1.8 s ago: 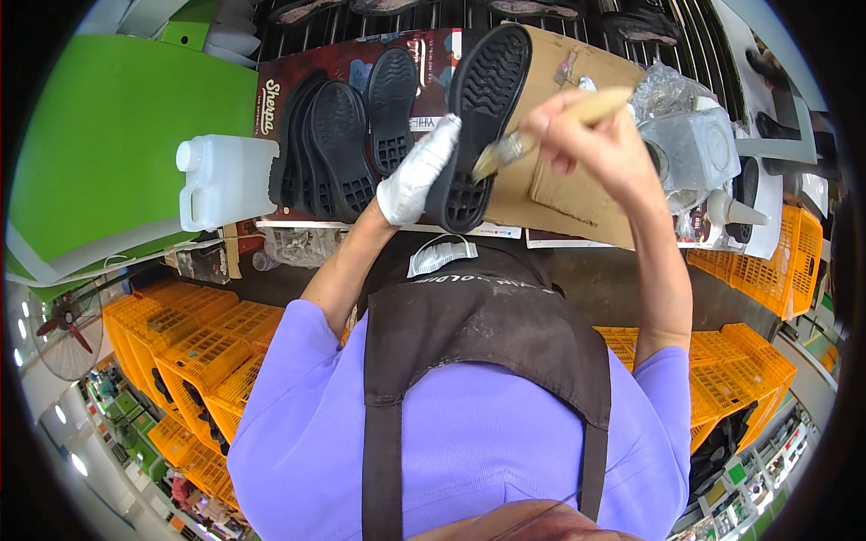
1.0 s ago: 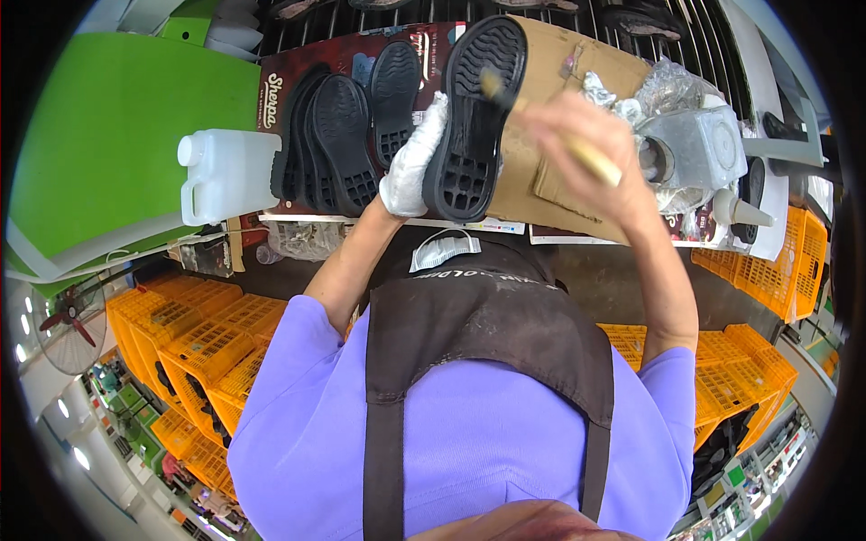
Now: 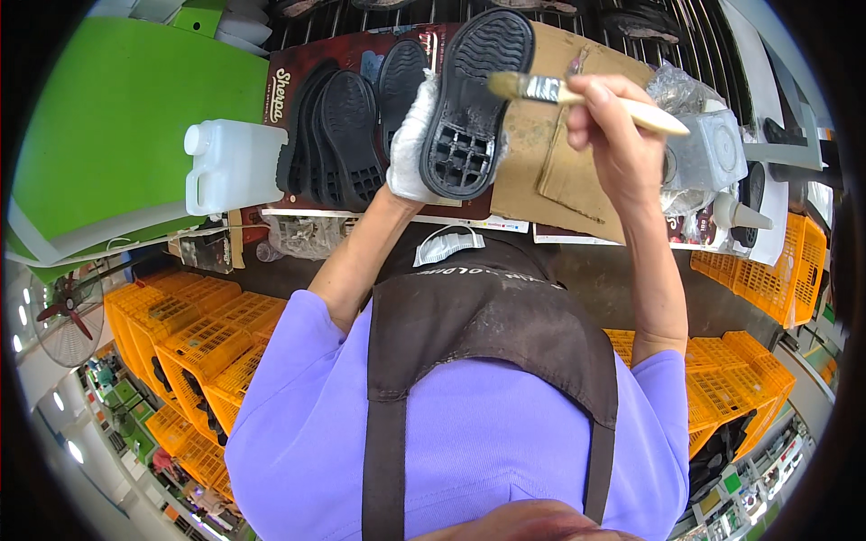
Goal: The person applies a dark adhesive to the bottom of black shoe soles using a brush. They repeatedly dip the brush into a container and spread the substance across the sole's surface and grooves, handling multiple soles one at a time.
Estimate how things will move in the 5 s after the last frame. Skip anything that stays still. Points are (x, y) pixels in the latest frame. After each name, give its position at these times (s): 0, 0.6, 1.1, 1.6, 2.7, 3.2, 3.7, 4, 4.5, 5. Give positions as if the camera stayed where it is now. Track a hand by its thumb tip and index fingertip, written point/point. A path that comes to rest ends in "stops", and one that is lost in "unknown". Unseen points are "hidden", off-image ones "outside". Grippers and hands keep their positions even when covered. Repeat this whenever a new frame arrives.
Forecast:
wooden-handled brush: (585, 99) (532, 158) (521, 171) (601, 162) (589, 137) (635, 158) (656, 165) (632, 148) (632, 181) (678, 201)
black shoe sole: (475, 105) (495, 124) (518, 188) (497, 165) (491, 153) (462, 109) (397, 30) hidden hidden hidden
left hand: (428, 84)/(482, 87) (450, 87)/(501, 88) (509, 157)/(533, 169) (483, 116)/(511, 136) (473, 138)/(501, 144) (413, 98)/(478, 111) (305, 46)/(401, 24) unknown
right hand: (590, 90)/(569, 86) (518, 150)/(507, 158) (518, 185)/(507, 180) (592, 176)/(587, 167) (576, 121)/(570, 128) (658, 158)/(637, 152) (665, 156)/(651, 152) (646, 140)/(631, 138) (646, 174)/(631, 171) (680, 192)/(672, 186)

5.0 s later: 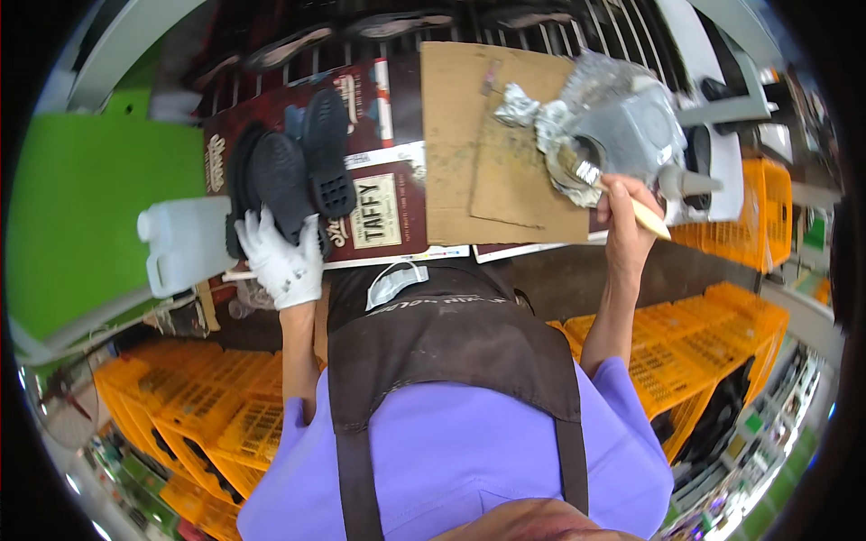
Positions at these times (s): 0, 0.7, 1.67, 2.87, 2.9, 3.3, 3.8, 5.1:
wooden-handled brush: (613, 193) (624, 184) (639, 187) (510, 195) (508, 195) (558, 175) (504, 203) (487, 168)
black shoe sole: (286, 189) (303, 159) (408, 128) (431, 148) (430, 149) (430, 150) (446, 155) (468, 202)
left hand: (313, 219)/(265, 208) (282, 192)/(316, 151) (473, 171)/(439, 95) (501, 179)/(489, 126) (501, 177)/(488, 125) (502, 174)/(496, 132) (499, 186)/(501, 162) (492, 263)/(512, 222)
right hand: (613, 184)/(604, 179) (613, 165)/(609, 171) (636, 188)/(632, 180) (487, 198)/(500, 167) (483, 199)/(495, 168) (536, 172)/(553, 151) (471, 201)/(491, 172) (471, 179)/(459, 161)

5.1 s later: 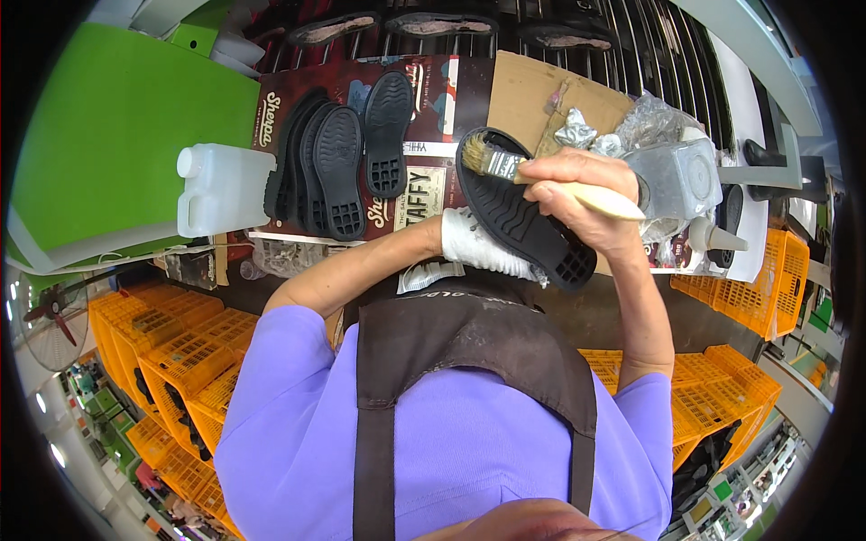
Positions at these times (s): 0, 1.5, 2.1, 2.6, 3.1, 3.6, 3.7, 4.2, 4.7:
wooden-handled brush: (552, 181) (577, 148) (538, 200) (549, 195) (548, 227) (532, 217) (528, 216) (540, 216) (616, 216)
black shoe sole: (524, 210) (492, 177) (491, 166) (498, 167) (501, 175) (511, 218) (509, 222) (502, 241) (483, 209)
left hand: (529, 273)/(554, 238) (432, 144)/(507, 169) (432, 133)/(503, 157) (450, 131)/(512, 140) (458, 125)/(517, 141) (498, 158)/(538, 200) (498, 172)/(530, 208) (503, 196)/(538, 202) (471, 148)/(502, 188)
right hand: (535, 188)/(529, 169) (577, 139)/(561, 132) (534, 186)/(518, 186) (544, 187)/(530, 181) (539, 217)/(525, 213) (529, 224)/(516, 220) (526, 222)/(515, 219) (545, 238)/(534, 231) (614, 232)/(602, 220)

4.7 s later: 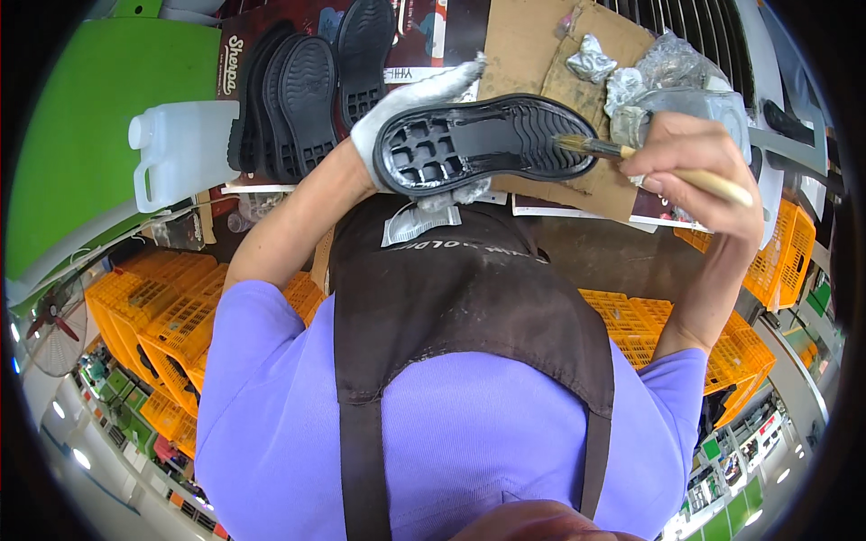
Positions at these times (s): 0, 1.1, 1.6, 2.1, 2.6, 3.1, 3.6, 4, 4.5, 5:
wooden-handled brush: (652, 165) (624, 124) (633, 94) (667, 147) (652, 127) (640, 113) (545, 218) (571, 133) (603, 110) (591, 95)
black shoe sole: (484, 143) (532, 145) (534, 127) (499, 120) (499, 158) (499, 149) (493, 113) (493, 126) (499, 122) (504, 106)
left hand: (468, 69)/(508, 118) (507, 114)/(541, 136) (532, 159)/(526, 91) (421, 64)/(514, 110) (456, 72)/(520, 132) (462, 89)/(516, 115) (440, 65)/(506, 93) (452, 77)/(512, 105) (467, 103)/(509, 123) (481, 110)/(503, 102)
right hand: (649, 184)/(635, 168) (614, 122)/(617, 102) (599, 64)/(599, 79) (654, 155)/(647, 131) (636, 133)/(631, 115) (612, 101)/(613, 103) (517, 222)/(514, 204) (565, 141)/(559, 118) (584, 97)/(583, 90) (577, 69)/(562, 92)

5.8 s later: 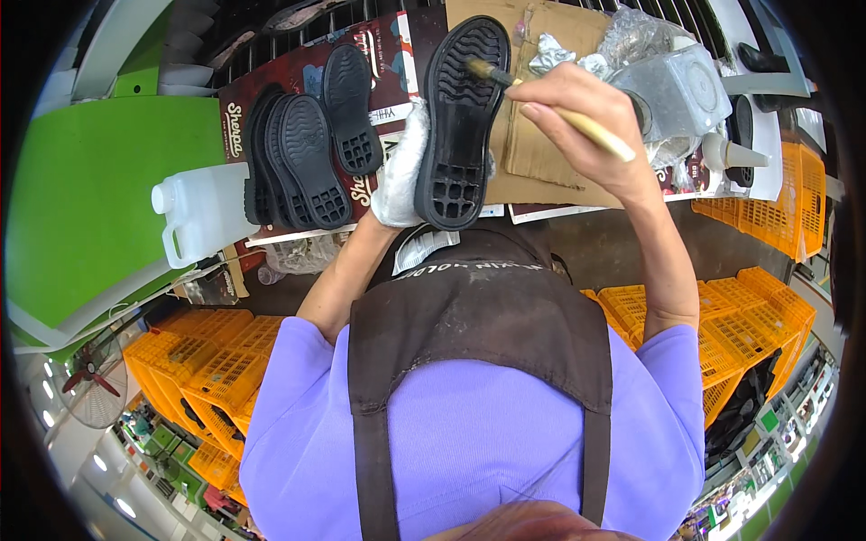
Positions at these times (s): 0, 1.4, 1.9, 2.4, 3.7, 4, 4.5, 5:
wooden-handled brush: (549, 108) (611, 138) (657, 150) (644, 136) (679, 156) (673, 164) (617, 132) (545, 152)
black shoe sole: (460, 122) (241, 25) hidden hidden hidden hidden hidden hidden
black shoe sole: (350, 108) (350, 108) (350, 108) (355, 95) (406, 81) (440, 89) (464, 105) (465, 109)
left hand: (410, 106)/(478, 115) (271, 3)/outside (389, 147)/(340, 123) (384, 126)/(348, 111) (492, 96)/(457, 37) (525, 104)/(490, 34) (552, 121)/(542, 51) (540, 141)/(532, 90)
right hand: (532, 106)/(520, 92) (630, 137)/(614, 129) (666, 146)/(651, 131) (630, 123)/(634, 127) (682, 148)/(672, 141) (695, 175)/(676, 147) (592, 156)/(611, 103) (522, 189)/(533, 119)

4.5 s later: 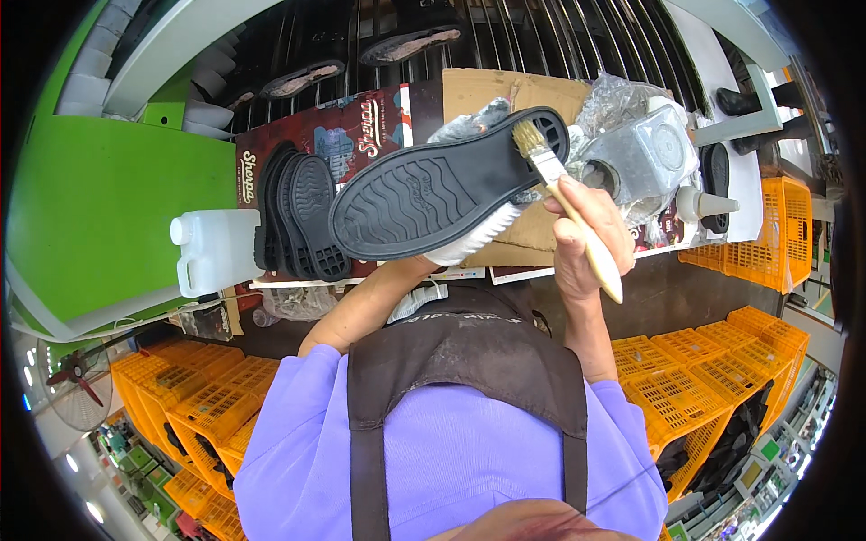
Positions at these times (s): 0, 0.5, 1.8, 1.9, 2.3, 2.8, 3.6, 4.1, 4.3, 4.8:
wooden-handled brush: (568, 206) (507, 227) (496, 192) (499, 185) (507, 169) (503, 181) (489, 215) (469, 226) (465, 227) (516, 226)
black shoe sole: (447, 185) (448, 187) (481, 222) (479, 223) (476, 208) (454, 177) (453, 184) (465, 225) (464, 238) (452, 238)
left hand: (521, 196)/(512, 137) (511, 213)/(505, 169) (501, 287)/(520, 247) (499, 289)/(518, 247) (472, 257)/(490, 229) (418, 177)/(461, 179) (413, 150)/(456, 152) (449, 178)/(473, 204) (453, 217)/(473, 218) (436, 203)/(460, 203)
right hand: (545, 228)/(566, 180) (486, 257)/(500, 198) (482, 202)/(471, 183) (485, 194)/(473, 178) (496, 164)/(484, 162) (493, 171)/(478, 170) (477, 208)/(461, 202) (463, 241)/(452, 228) (467, 247)/(450, 234) (517, 249)/(502, 239)

